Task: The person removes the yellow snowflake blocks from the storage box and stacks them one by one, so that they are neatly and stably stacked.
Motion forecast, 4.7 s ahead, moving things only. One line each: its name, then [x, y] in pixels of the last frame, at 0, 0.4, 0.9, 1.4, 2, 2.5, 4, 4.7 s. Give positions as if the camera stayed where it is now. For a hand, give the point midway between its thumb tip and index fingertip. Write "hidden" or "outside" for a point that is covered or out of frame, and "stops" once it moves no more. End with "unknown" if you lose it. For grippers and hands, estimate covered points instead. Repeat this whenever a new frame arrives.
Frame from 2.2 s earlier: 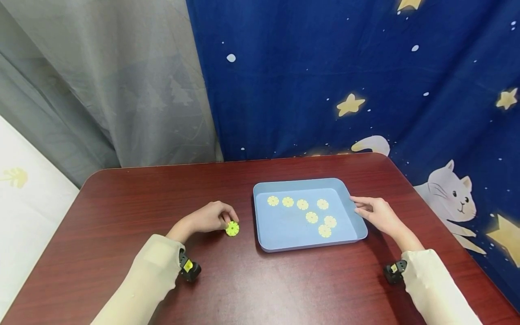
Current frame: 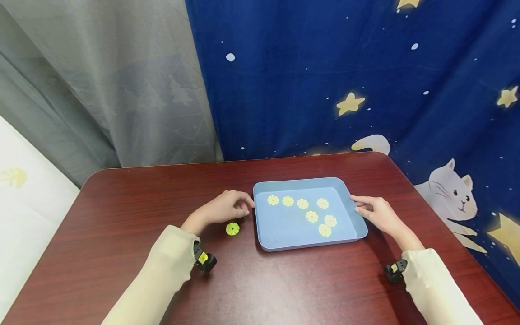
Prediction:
left hand: [245, 211] [262, 207] [272, 202] [274, 198] [272, 199] [271, 199] [275, 202] [272, 199]

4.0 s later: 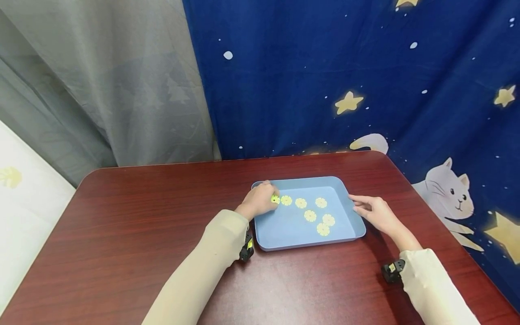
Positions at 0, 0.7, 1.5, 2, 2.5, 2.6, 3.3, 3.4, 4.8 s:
yellow snowflake block: [275, 200] [273, 200] [274, 199] [272, 199] [266, 202] [262, 203] [245, 208] [243, 209] [230, 227]
left hand: [273, 201] [270, 198] [269, 194] [267, 194] [261, 197] [259, 197] [241, 203] [239, 204] [225, 222]

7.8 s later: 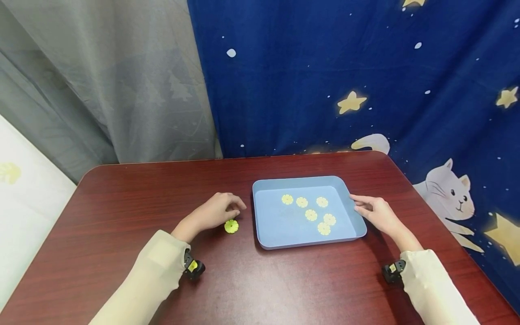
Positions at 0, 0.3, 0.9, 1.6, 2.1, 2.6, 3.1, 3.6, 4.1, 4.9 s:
left hand: [237, 211] [248, 208] [265, 203] [277, 201] [277, 199] [279, 199] [282, 200] [282, 201] [281, 201] [278, 197]

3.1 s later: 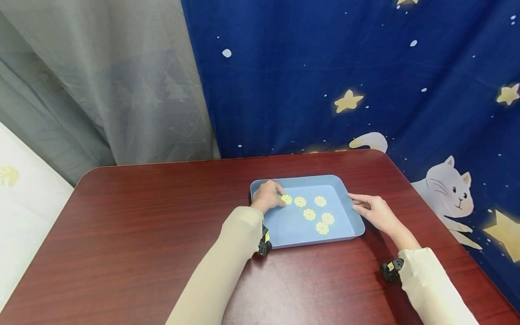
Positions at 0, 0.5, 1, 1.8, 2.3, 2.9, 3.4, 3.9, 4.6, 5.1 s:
yellow snowflake block: [286, 200] [286, 199] [286, 199] [285, 198] [282, 197] [278, 192] [271, 193] [259, 193] [240, 207] [232, 217]
left hand: [280, 200] [280, 201] [279, 201] [276, 197] [275, 194] [272, 189] [265, 189] [253, 189] [233, 202] [224, 213]

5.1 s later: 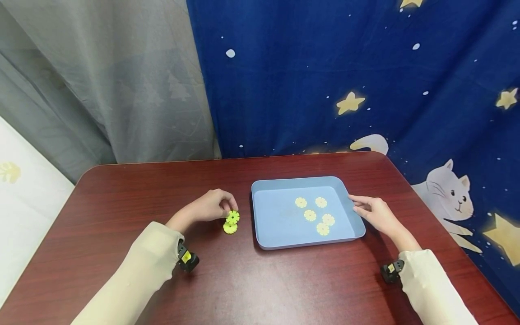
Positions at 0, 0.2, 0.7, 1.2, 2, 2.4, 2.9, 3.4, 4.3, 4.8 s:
left hand: [225, 213] [223, 215] [223, 218] [223, 220] [226, 217] [252, 208] [288, 204] [294, 201] [296, 204] [297, 204]

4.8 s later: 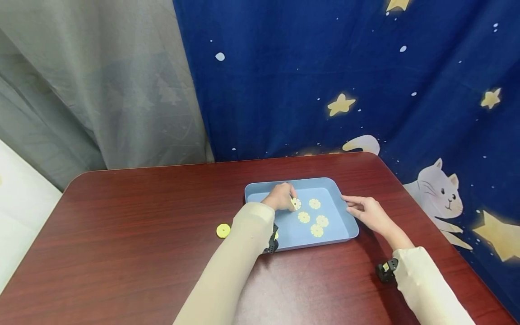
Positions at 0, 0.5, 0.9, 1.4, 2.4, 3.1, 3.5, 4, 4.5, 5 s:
yellow snowflake block: [296, 204] [296, 204] [291, 202] [265, 199] [219, 227] [220, 229] [222, 232] [222, 232] [222, 232] hidden
left hand: [290, 206] [290, 201] [284, 197] [260, 194] [212, 223] [213, 223] [213, 225] [214, 226] [237, 212] [283, 210]

